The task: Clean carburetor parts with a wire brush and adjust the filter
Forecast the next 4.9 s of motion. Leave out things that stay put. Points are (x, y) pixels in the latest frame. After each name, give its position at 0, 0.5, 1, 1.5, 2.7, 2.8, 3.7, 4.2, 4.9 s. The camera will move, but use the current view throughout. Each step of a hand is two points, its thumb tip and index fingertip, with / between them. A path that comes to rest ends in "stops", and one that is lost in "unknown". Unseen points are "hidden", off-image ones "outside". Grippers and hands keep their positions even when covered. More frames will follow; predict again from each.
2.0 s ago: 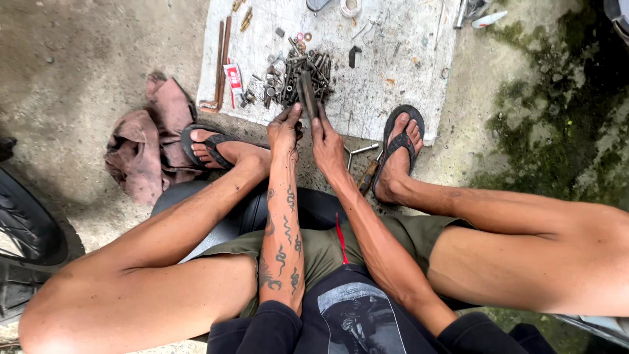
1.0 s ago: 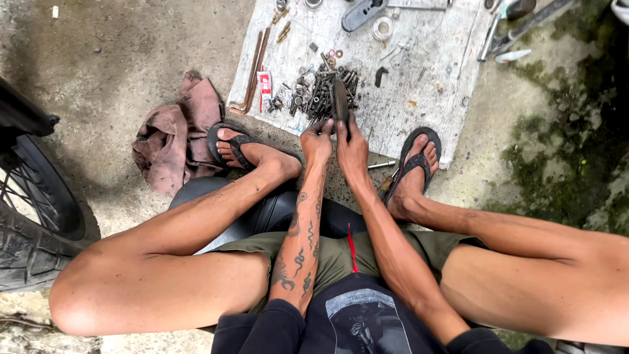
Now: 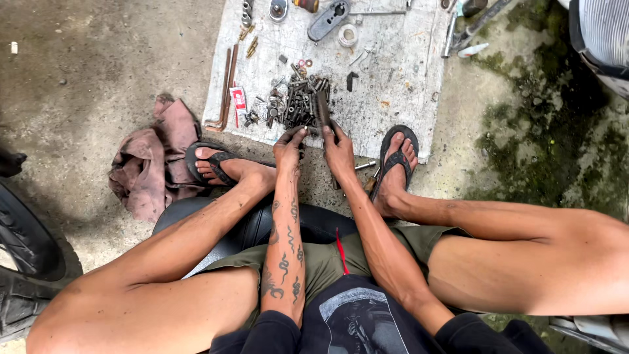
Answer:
wire brush: (323, 118) (311, 119) (339, 126) (351, 121) (349, 115) (358, 112) (366, 90) (359, 83) (322, 139)
grey oval filter frame with foam strip: (328, 21) (328, 21) (328, 21) (328, 21) (328, 21) (328, 21) (345, 28) (340, 88) (310, 131)
small metal carburetor part: (306, 131) (297, 127) (282, 127) (312, 130) (335, 144) (337, 136) hidden hidden hidden
left hand: (305, 131)/(303, 128) (295, 122)/(297, 122) (286, 124)/(283, 120) (314, 131)/(316, 131) (349, 141)/(348, 133) (348, 134)/(348, 125) (345, 58)/(322, 53) (338, 121)/(331, 113) (297, 103)/(321, 125)
right hand: (325, 131)/(327, 124) (314, 134)/(317, 126) (340, 126)/(338, 124) (344, 119)/(353, 119) (339, 121)/(337, 128) (350, 114)/(347, 123) (360, 96)/(354, 102) (340, 99)/(343, 106) (326, 168)/(322, 141)

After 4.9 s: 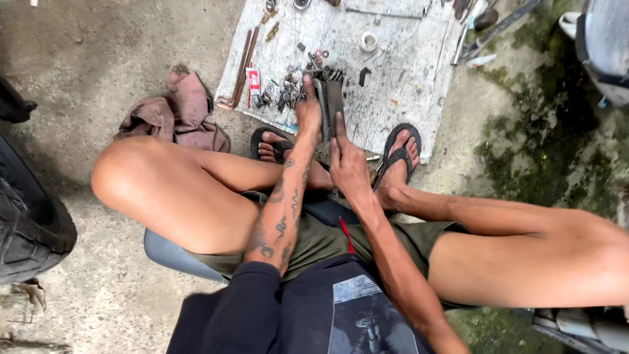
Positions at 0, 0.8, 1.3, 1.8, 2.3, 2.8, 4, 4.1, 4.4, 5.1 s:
wire brush: (336, 110) (290, 77) (285, 88) (292, 90) (319, 66) (314, 91) (328, 85) (330, 88) (333, 94) (338, 96)
grey oval filter frame with foam strip: (322, 106) (297, 97) (296, 106) (294, 97) (313, 107) (303, 95) (307, 94) (307, 96) (314, 98) (317, 100)
left hand: (313, 77)/(331, 106) (294, 76)/(304, 105) (296, 91)/(319, 115) (281, 78)/(298, 102) (307, 90)/(322, 115) (287, 76)/(303, 102) (293, 71)/(312, 87) (295, 71)/(319, 80) (303, 76)/(311, 84) (295, 78)/(301, 79)
right hand: (337, 140)/(336, 113) (322, 125)/(323, 96) (322, 127)/(325, 103) (317, 138)/(317, 109) (323, 121)/(322, 93) (318, 143)/(322, 116) (340, 116)/(335, 106) (340, 116)/(337, 102) (340, 118)/(339, 104) (344, 118)/(340, 110)

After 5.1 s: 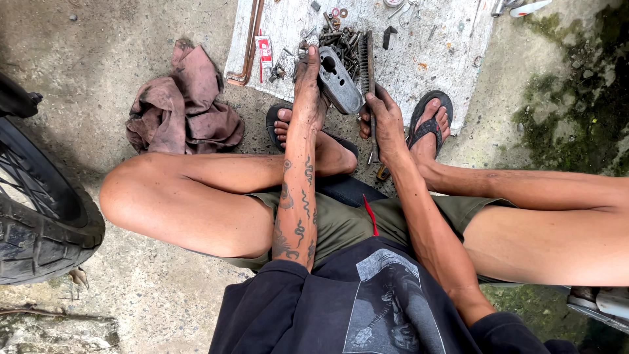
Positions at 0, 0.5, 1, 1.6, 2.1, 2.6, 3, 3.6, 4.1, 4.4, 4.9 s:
wire brush: (370, 88) (371, 92) (393, 118) (379, 143) stops
grey oval filter frame with foam strip: (339, 81) (333, 78) (334, 79) (345, 90) (343, 88) (332, 95) (333, 93) (361, 78) stops
left hand: (310, 51)/(316, 50) (302, 55)/(308, 56) (308, 54)/(318, 44) (341, 64)/(348, 59) (324, 51)/(352, 49) (309, 52)/(321, 73) (310, 51)/(327, 62) (345, 63)/(349, 71) (342, 63)/(345, 78) (343, 64)/(345, 87) (343, 65)/(348, 84)
right hand: (368, 95)/(363, 86) (368, 96)/(364, 87) (392, 122)/(405, 122) (351, 73)/(351, 78) (353, 75)/(355, 69) (343, 87)/(346, 78) (342, 95)/(337, 86) (363, 81)/(368, 71) (367, 83)/(373, 71) stops

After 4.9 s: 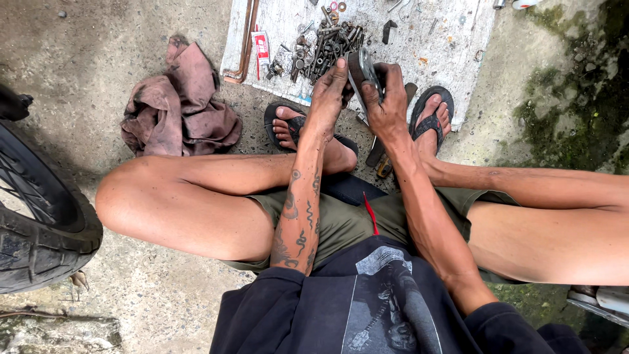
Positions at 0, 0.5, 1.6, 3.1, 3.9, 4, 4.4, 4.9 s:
grey oval filter frame with foam strip: (365, 80) (362, 82) (354, 83) (357, 70) (333, 78) (326, 84) (353, 87) (337, 86)
left hand: (344, 62)/(349, 81) (349, 63)/(361, 75) (338, 62)/(359, 67) (350, 60)/(353, 72) (299, 52)/(327, 68) (285, 55)/(320, 72) (317, 78)/(328, 69) (291, 79)/(299, 79)
right hand: (367, 84)/(371, 70) (378, 79)/(368, 81) (365, 77)/(362, 80) (351, 83)/(366, 80) (338, 89)/(347, 78) (343, 85)/(340, 80) (391, 58)/(369, 76) (374, 70)/(358, 77)

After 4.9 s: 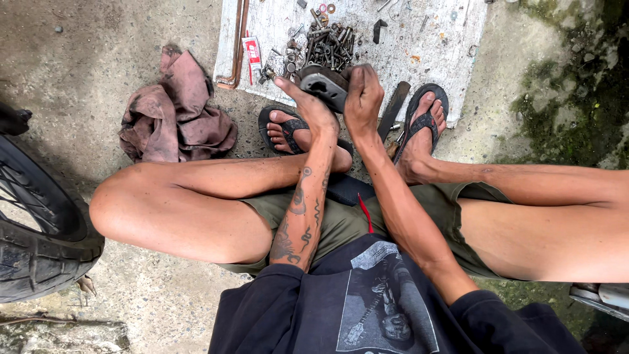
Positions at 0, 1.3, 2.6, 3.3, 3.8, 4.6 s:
grey oval filter frame with foam strip: (325, 88) (317, 90) (293, 97) (321, 99) (338, 110) (346, 108)
left hand: (279, 83)/(290, 82) (270, 74)/(307, 70) (243, 83)/(279, 82) (296, 65)/(327, 84) (329, 62)/(353, 80) (343, 66)/(359, 97)
right hand: (359, 71)/(345, 78) (345, 85)/(337, 89) (308, 118)/(313, 116) (340, 77)/(321, 66) (330, 82)/(335, 79) (362, 56)/(363, 64)

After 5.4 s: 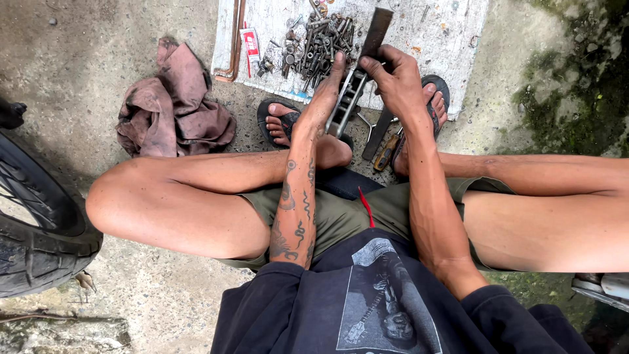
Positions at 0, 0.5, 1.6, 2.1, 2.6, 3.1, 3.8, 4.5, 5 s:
grey oval filter frame with foam strip: (348, 98) (427, 84) (435, 80) (424, 84) (429, 96) (423, 94) (425, 98) (409, 89) (400, 96)
left hand: (339, 53)/(358, 92) (431, 73)/(430, 74) (433, 68)/(442, 63) (429, 92)/(427, 66) (429, 94)/(436, 73) (418, 101)/(428, 80) (425, 105)/(430, 81) (415, 103)/(411, 77) (406, 109)/(402, 105)
right hand: (362, 59)/(360, 58) (459, 54)/(454, 66) (447, 61)/(442, 68) (445, 72)/(441, 76) (436, 81)/(436, 86) (444, 78)/(440, 84) (437, 80)/(441, 74) (431, 72)/(428, 67) (406, 85)/(402, 82)

